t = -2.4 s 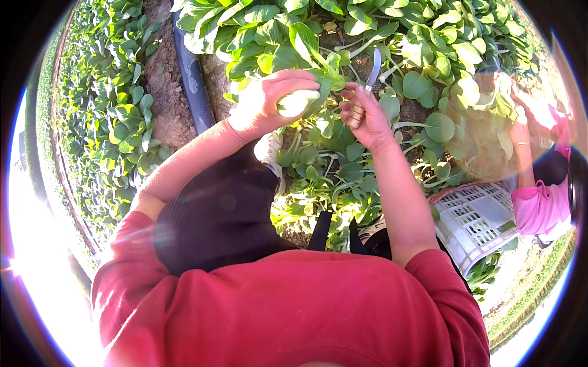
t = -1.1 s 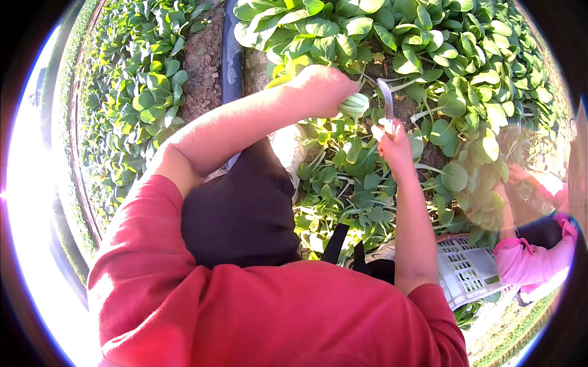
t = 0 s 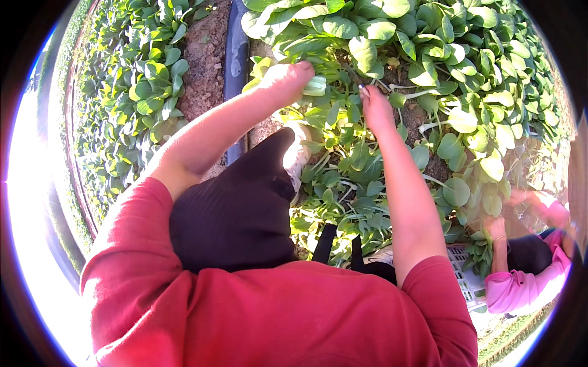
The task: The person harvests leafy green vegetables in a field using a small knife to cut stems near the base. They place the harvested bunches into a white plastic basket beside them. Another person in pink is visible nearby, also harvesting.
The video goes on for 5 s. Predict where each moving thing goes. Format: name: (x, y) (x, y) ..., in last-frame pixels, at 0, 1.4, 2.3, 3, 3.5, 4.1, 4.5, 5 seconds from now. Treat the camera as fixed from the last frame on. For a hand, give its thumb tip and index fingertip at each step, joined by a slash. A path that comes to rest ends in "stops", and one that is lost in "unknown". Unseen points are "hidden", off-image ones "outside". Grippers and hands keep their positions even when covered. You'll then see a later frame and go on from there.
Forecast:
small curved knife with wooden handle: (358, 83) (366, 98) (440, 124) (407, 113) (419, 125) (436, 118) (438, 132) (440, 126)
bunch of bok choy: (303, 86) (304, 81) (378, 131) (298, 79) (282, 104) (319, 115) (326, 125) (326, 113)
left hand: (298, 89)/(308, 77) (298, 95)/(306, 85) (380, 153)/(397, 114) (308, 94)/(308, 75) (281, 116)/(300, 94) (328, 125)/(329, 109) (332, 133)/(346, 111) (333, 121)/(348, 104)
right hand: (362, 94)/(366, 92) (372, 104)/(373, 102) (406, 145)/(418, 125) (386, 130)/(386, 127) (392, 141)/(394, 131) (399, 135)/(408, 126) (426, 148)/(434, 142) (422, 130)/(433, 138)

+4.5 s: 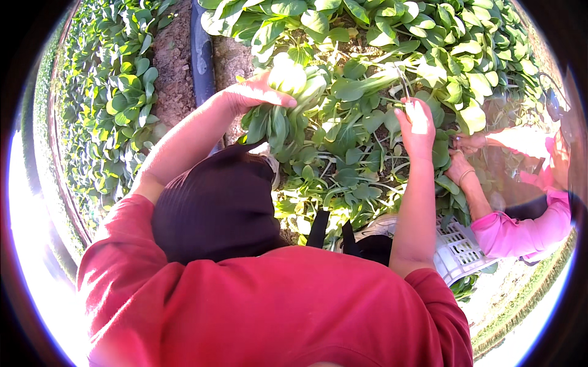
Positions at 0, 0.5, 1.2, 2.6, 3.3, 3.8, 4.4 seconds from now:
small curved knife with wooden handle: (406, 90) (412, 88) (399, 104) (406, 70) (346, 44) (331, 34) (400, 63)
bunch of bok choy: (287, 99) (284, 87) (328, 116) (302, 77) (293, 37) (291, 30) (295, 71)
left hand: (293, 105)/(305, 83) (291, 92)/(305, 75) (340, 129)/(348, 105) (298, 92)/(317, 71) (280, 40)/(292, 25) (280, 37)/(295, 20) (294, 89)/(308, 55)
right hand: (397, 107)/(404, 100) (393, 94)/(406, 101) (370, 124)/(373, 110) (385, 79)/(384, 88) (343, 47)/(346, 49) (330, 44)/(331, 51) (365, 79)/(373, 57)

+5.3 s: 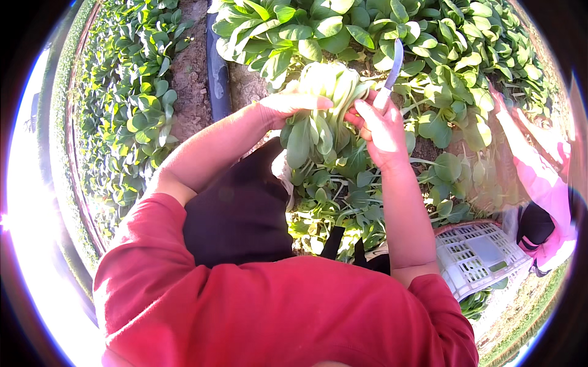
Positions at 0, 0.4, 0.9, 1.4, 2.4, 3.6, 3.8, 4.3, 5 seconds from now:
small curved knife with wooden handle: (390, 81) (347, 83) (341, 71) (350, 42) hidden (334, 59) (333, 59) (333, 61) (497, 99)
bunch of bok choy: (323, 106) (311, 82) (294, 77) (305, 79) (286, 83) (284, 86) (286, 85) (273, 88) (263, 73)
left hand: (328, 107)/(336, 94) (292, 86)/(303, 72) (277, 79)/(287, 68) (289, 80)/(299, 68) (271, 85)/(279, 73) (274, 90)/(278, 80) (275, 94)/(280, 78) (269, 100)/(270, 79) (263, 98)/(272, 55)
right hand: (361, 101)/(363, 92) (352, 97)/(356, 95) (344, 76)/(350, 77) (350, 49)/(354, 54) (336, 49)/(341, 46) (337, 65)/(337, 63) (337, 52)/(333, 57) (339, 73)/(344, 75) (461, 130)/(475, 115)

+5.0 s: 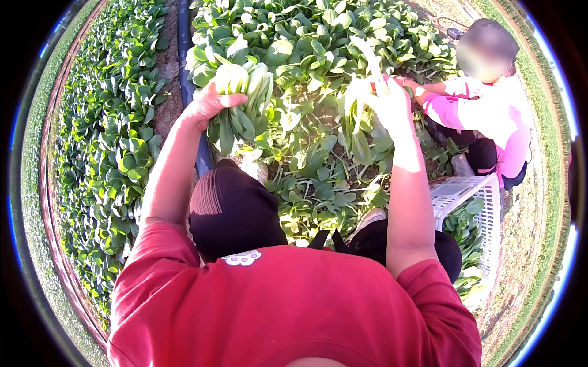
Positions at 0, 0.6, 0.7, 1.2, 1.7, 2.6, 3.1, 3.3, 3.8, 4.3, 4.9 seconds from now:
small curved knife with wooden handle: (374, 66) (532, 169) (539, 186) (528, 214) (519, 198) (539, 186) (491, 170) (454, 146) (455, 155) (462, 269) (457, 170)
bunch of bok choy: (241, 99) (396, 109) (420, 134) (456, 218) (449, 204) (498, 210) (491, 296) (481, 288) (467, 275) (467, 275) hidden
left hand: (250, 102)/(249, 82) (410, 108)/(413, 85) (432, 136)/(436, 110) (443, 203)/(455, 175) (453, 192)/(450, 172) (502, 224)/(496, 193) (482, 191)/(468, 175) (445, 173)/(431, 152) (445, 188)/(436, 168) (437, 302)/(454, 278) (209, 206)/(205, 196)
right hand: (359, 91)/(368, 82) (492, 164)/(494, 147) (504, 180)/(507, 162) (506, 203)/(503, 200) (505, 208)/(495, 196) (480, 246)/(521, 242) (482, 283)/(495, 297) (475, 282)/(486, 295) (483, 267)/(484, 271) (447, 263)/(447, 232) (453, 198)/(441, 186)

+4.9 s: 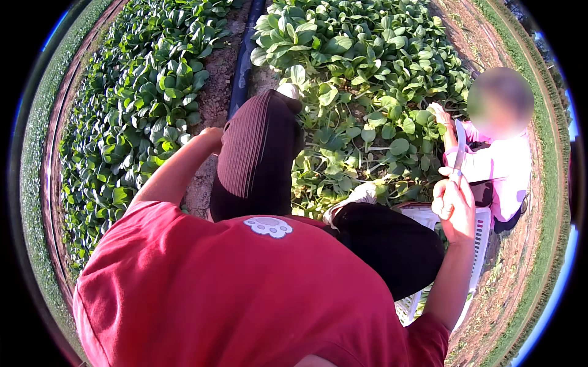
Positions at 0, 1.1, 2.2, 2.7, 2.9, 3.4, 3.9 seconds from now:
small curved knife with wooden handle: (458, 161) (378, 89) (370, 110) (368, 107) (366, 103) (362, 107) (395, 94)
bunch of bok choy: hidden hidden (368, 74) (357, 74) (354, 75) (361, 79) (362, 83)
left hand: (235, 145)/(235, 137) (320, 121)/(320, 120) (360, 80)/(366, 80) (353, 75)/(357, 75) (350, 75)/(355, 75) (350, 76)/(355, 76) (349, 83)/(361, 77)
right hand: (452, 182)/(444, 173) (384, 97)/(380, 99) (367, 112)/(366, 112) (365, 110)/(364, 114) (362, 108)/(362, 110) (359, 108)/(357, 114) (381, 91)/(380, 91)

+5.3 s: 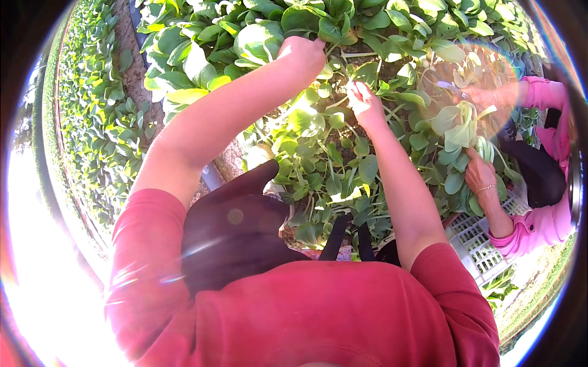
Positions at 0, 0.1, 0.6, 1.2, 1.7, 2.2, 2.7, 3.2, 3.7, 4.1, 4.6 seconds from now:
small curved knife with wooden handle: (347, 72) (346, 71) (345, 80) (331, 74) (358, 75) (388, 83) (423, 84) (434, 86) (373, 96) (382, 97) (420, 84)
bunch of bok choy: (317, 70) (314, 70) (296, 75) (292, 75) (288, 82) (295, 139) (303, 94) (323, 102) (322, 122) (332, 122) (330, 115)
left hand: (295, 73)/(305, 64) (289, 74)/(300, 65) (280, 80)/(287, 70) (280, 88)/(287, 73) (282, 105)/(284, 83) (317, 138)/(324, 135) (311, 105)/(317, 78) (341, 115)/(345, 85) (337, 144)/(345, 120) (338, 143)/(341, 123) (318, 123)/(329, 108)
right hand: (348, 91)/(351, 89) (346, 86)/(353, 85) (345, 85)/(349, 90) (329, 86)/(336, 89) (349, 97)/(351, 96) (362, 123)/(364, 93) (386, 115)/(394, 98) (388, 116)/(397, 91) (354, 123)/(361, 102) (360, 124)/(367, 112) (390, 106)/(394, 103)

